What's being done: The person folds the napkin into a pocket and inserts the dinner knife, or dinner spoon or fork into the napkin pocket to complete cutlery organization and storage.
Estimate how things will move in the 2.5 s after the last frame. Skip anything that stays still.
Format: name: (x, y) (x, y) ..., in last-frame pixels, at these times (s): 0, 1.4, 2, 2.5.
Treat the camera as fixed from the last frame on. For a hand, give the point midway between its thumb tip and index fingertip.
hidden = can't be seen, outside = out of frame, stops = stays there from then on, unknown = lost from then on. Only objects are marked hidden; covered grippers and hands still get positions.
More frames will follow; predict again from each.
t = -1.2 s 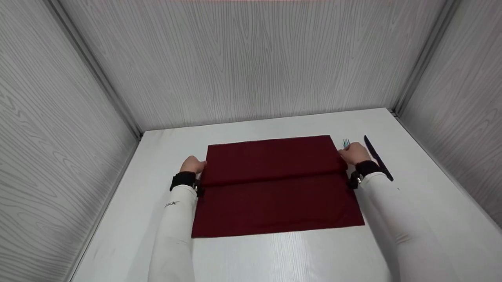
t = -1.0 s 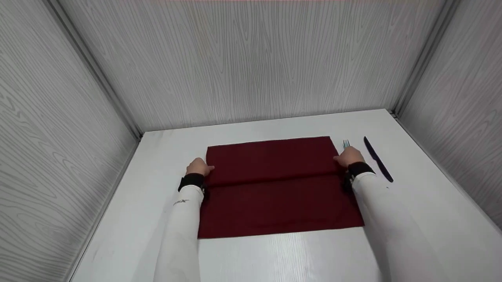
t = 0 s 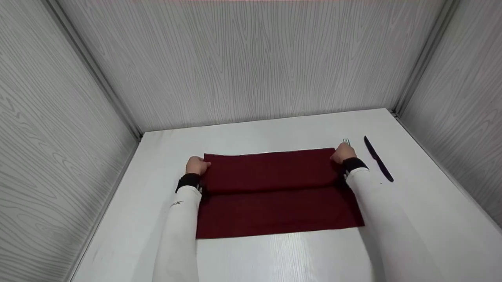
dark red cloth napkin: (275, 190) (274, 172) (274, 175) (274, 176)
left hand: (203, 158) (206, 147) (198, 189) (199, 181)
right hand: (331, 153) (331, 139) (346, 177) (341, 176)

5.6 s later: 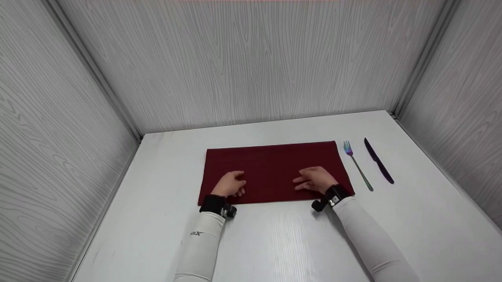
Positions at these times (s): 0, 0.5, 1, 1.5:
left hand: (243, 174) (248, 169) (263, 156) (228, 153)
right hand: (296, 168) (293, 162) (266, 154) (298, 147)

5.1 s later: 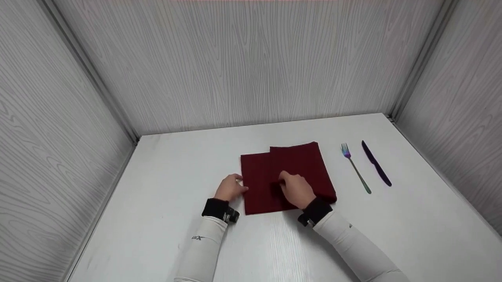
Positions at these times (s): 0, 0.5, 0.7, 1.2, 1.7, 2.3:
right hand: (276, 181) (254, 187) (251, 187) (250, 189) (249, 201) (248, 203)

